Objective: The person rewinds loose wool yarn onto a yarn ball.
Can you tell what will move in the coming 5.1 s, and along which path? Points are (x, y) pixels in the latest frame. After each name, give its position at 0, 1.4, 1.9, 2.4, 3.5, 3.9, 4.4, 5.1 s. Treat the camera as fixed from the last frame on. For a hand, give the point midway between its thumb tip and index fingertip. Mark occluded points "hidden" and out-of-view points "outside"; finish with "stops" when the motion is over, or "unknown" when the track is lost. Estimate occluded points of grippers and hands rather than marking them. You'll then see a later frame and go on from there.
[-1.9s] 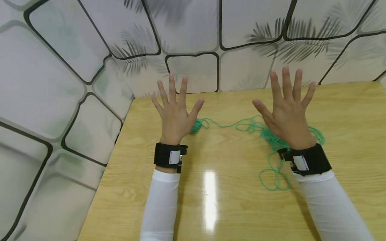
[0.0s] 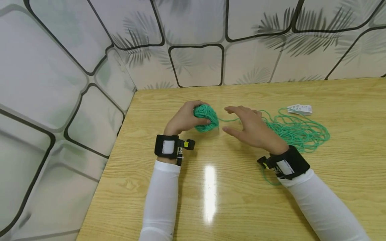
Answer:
green yarn ball: (206, 118) (193, 90) (191, 90) (221, 105) (182, 117) stops
loose green yarn: (293, 132) (288, 139) (288, 131) (297, 132) (294, 131) (295, 132) (287, 134) (296, 134)
left hand: (210, 114) (193, 85) (190, 84) (220, 99) (178, 111) (235, 116) (212, 106) (220, 109)
right hand: (224, 118) (248, 113) (275, 103) (225, 115) (236, 126) (231, 119) (260, 102) (270, 96)

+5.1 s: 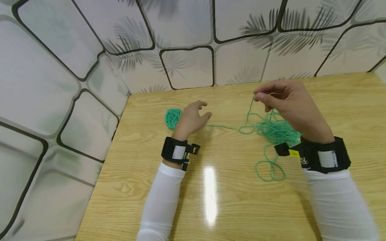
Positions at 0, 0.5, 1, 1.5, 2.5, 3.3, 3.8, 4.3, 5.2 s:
loose green yarn: (277, 130) (268, 133) (272, 134) (271, 137) (277, 132) (280, 132) (277, 134) (283, 131) (279, 131)
left hand: (211, 109) (251, 112) (247, 128) (258, 122) (220, 84) (219, 88) (252, 101) (213, 100) (208, 91)
right hand: (256, 95) (238, 99) (242, 75) (246, 77) (264, 103) (272, 105) (254, 105) (293, 93) (266, 94)

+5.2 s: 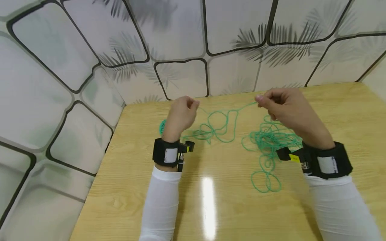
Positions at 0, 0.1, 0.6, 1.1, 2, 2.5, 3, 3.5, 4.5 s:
left hand: (200, 101) (226, 106) (198, 104) (244, 116) (247, 115) (187, 94) (248, 110) (225, 104) (217, 96)
right hand: (256, 103) (243, 112) (266, 102) (242, 115) (251, 112) (280, 97) (253, 113) (275, 92) (263, 95)

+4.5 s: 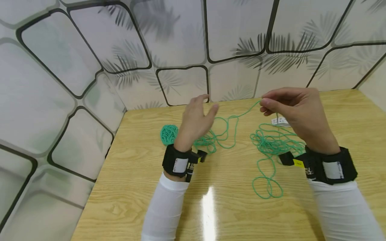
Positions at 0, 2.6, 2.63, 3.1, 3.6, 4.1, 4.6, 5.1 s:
left hand: (218, 102) (220, 99) (228, 99) (195, 93) (245, 116) (193, 91) (220, 101) (227, 98)
right hand: (264, 101) (266, 101) (262, 102) (272, 100) (249, 112) (267, 100) (252, 110) (250, 111)

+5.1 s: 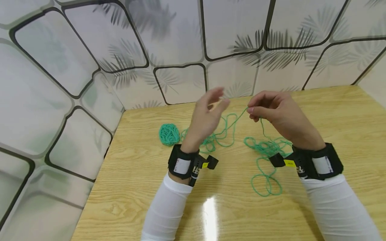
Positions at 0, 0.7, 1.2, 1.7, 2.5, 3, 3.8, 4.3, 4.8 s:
left hand: (225, 96) (239, 117) (195, 88) (236, 102) (240, 111) (180, 91) (244, 112) (213, 95) (224, 97)
right hand: (248, 109) (246, 111) (255, 105) (246, 111) (244, 112) (254, 107) (244, 113) (253, 108) (249, 109)

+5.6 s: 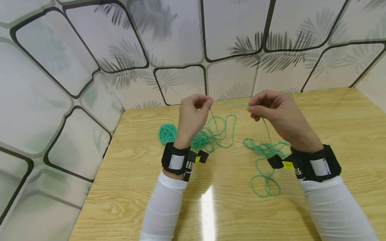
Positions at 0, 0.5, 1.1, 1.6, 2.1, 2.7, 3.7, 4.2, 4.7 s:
loose green yarn: (262, 148) (234, 132) (233, 133) (233, 133) (233, 134) (233, 134) (232, 135) (226, 135) (226, 135)
left hand: (211, 100) (203, 97) (236, 110) (189, 91) (241, 111) (219, 100) (241, 112) (211, 94) (203, 93)
right hand: (249, 108) (252, 106) (242, 112) (257, 104) (242, 111) (247, 108) (242, 112) (249, 112) (252, 109)

